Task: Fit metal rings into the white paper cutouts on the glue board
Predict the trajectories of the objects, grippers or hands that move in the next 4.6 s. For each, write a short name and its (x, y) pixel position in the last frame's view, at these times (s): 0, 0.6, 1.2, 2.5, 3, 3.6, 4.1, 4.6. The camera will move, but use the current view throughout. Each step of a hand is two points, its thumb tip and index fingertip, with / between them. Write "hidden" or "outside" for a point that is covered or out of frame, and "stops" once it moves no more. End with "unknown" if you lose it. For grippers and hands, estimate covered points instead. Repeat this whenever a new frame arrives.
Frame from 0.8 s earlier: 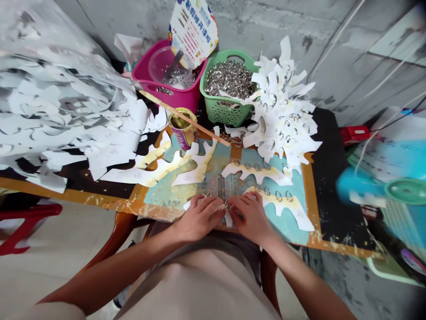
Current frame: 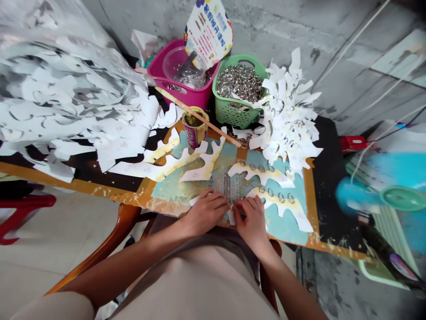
left hand: (228, 210)/(230, 209) (228, 210)/(229, 208) (222, 196)/(227, 190) (229, 210)/(230, 214) (220, 211)/(230, 208) (221, 222)/(230, 214) (218, 223)/(229, 213) (227, 217)/(218, 213)
right hand: (238, 208)/(236, 210) (238, 209)/(237, 210) (237, 216)/(229, 213) (238, 222)/(231, 212) (237, 222)/(233, 217) (241, 220)/(237, 217) (231, 207)/(228, 207) (237, 205)/(242, 182)

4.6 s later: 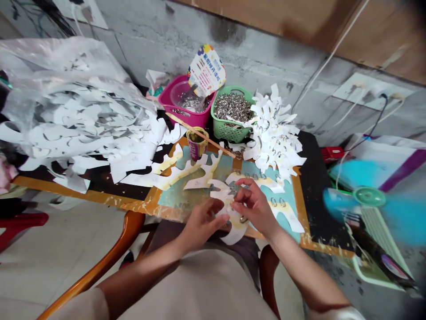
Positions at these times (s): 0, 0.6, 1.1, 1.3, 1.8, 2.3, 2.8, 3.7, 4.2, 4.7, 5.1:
white paper cutout with metal rings: (227, 205) (226, 211) (226, 221) (230, 219) (219, 194) (213, 182) (214, 185) (221, 186) stops
left hand: (226, 215)/(218, 214) (223, 204)/(207, 218) (220, 211)/(206, 223) (228, 221)/(206, 222) (221, 187)/(212, 200) (213, 177)/(208, 194) (214, 181)/(205, 193) (227, 196)/(209, 204) (229, 198)/(207, 203) (228, 206)/(207, 205) (225, 190)/(210, 204)
right hand: (234, 203)/(237, 186) (231, 214)/(236, 219) (247, 207)/(233, 215) (231, 200)/(232, 211) (227, 191)/(224, 192) (221, 190)/(217, 186) (223, 188)/(224, 185) (236, 191)/(234, 191) (233, 192)/(227, 191) (227, 188)/(232, 175) (238, 183)/(237, 165)

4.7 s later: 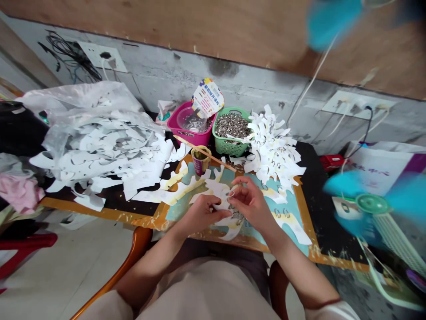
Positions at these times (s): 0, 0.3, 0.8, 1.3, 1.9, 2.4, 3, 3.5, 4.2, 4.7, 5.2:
white paper cutout with metal rings: (224, 200) (223, 199) (221, 204) (227, 201) (233, 206) (234, 209) (230, 207) (230, 208) (230, 228) (233, 213) (230, 211)
left hand: (232, 217)/(212, 217) (228, 203)/(215, 217) (220, 196)/(214, 213) (203, 185)/(220, 198) (235, 207)/(228, 219) (233, 206)/(228, 207) (230, 206)/(226, 215) (224, 196)/(220, 206) (231, 210)/(228, 215) (237, 223)/(232, 221) (235, 221)/(227, 216)
right hand: (230, 201)/(233, 188) (239, 196)/(237, 179) (229, 210)/(236, 219) (235, 204)/(237, 211) (242, 210)/(241, 212) (240, 208)/(249, 217) (236, 207)/(241, 217) (241, 205)/(235, 194) (243, 227)/(240, 192) (248, 207)/(242, 189) (243, 211)/(244, 209)

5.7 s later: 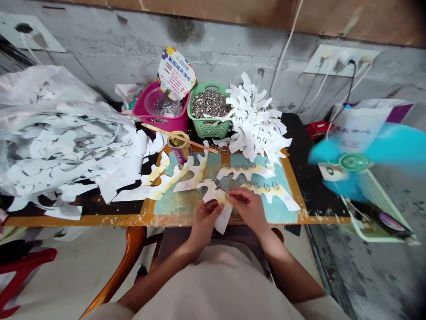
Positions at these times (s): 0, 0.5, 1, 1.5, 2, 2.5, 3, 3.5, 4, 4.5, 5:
white paper cutout with metal rings: (218, 196) (230, 203) (238, 205) (240, 206) stops
left hand: (225, 204)/(220, 198) (247, 254)/(244, 230) (245, 204)/(250, 197) (243, 204)/(246, 199) (243, 205)/(247, 209) (243, 206)/(246, 199) (244, 206)/(247, 209) stops
right hand: (230, 198)/(229, 196) (247, 205)/(246, 207) (249, 206)/(245, 209) (248, 207)/(245, 209) (256, 206)/(248, 203) (252, 207)/(246, 209) (257, 212)/(252, 205) (250, 205)/(248, 209) (260, 205)/(253, 204) (254, 208)/(250, 207) (262, 212)/(253, 207)

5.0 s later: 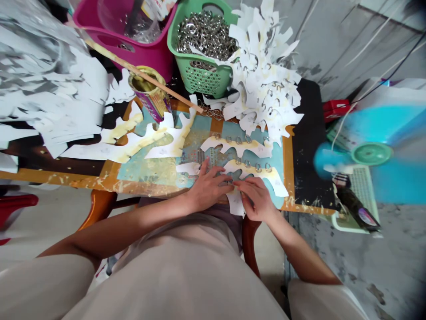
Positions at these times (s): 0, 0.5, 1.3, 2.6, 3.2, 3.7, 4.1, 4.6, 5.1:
white paper cutout with metal rings: (225, 184) (224, 184) (225, 186) (223, 191) (225, 190) (226, 188) (219, 186) (217, 207) (195, 208)
left hand: (225, 186)/(232, 189) (224, 186)/(232, 189) (223, 182)/(233, 176) (231, 182)/(243, 184) (223, 185)/(229, 189) (220, 202)/(227, 195) (214, 199)/(226, 190) (223, 202)/(206, 207) (183, 203)/(182, 212)
right hand: (245, 195)/(236, 188) (240, 200)/(238, 184) (238, 196)/(235, 179) (237, 200)/(229, 189) (236, 200)/(230, 188) (239, 195)/(233, 194) (231, 187)/(236, 194) (229, 211)/(241, 206) unknown

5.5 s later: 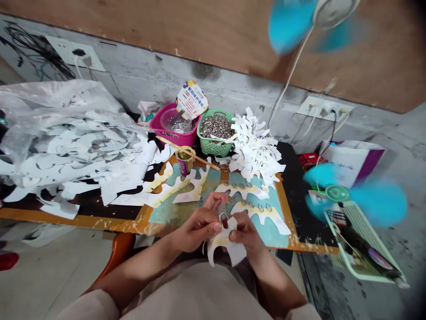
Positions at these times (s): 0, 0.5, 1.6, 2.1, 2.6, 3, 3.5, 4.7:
white paper cutout with metal rings: (222, 236) (216, 211) (206, 206) (207, 205) (212, 223) (254, 128) (248, 146) (251, 145)
white paper cutout with metal rings: (263, 212) (263, 212) (263, 212) (263, 212) (263, 212) (263, 212) (263, 212) (230, 211)
left hand: (219, 223)/(213, 235) (190, 204)/(200, 214) (215, 227)/(211, 221) (214, 216)/(208, 219) (206, 213)/(209, 225) (215, 213)/(215, 222) (238, 210)/(233, 210) (221, 219)/(213, 214)
right hand: (234, 233)/(228, 237) (232, 207)/(230, 209) (217, 209)/(217, 215) (217, 208)/(216, 211) unknown

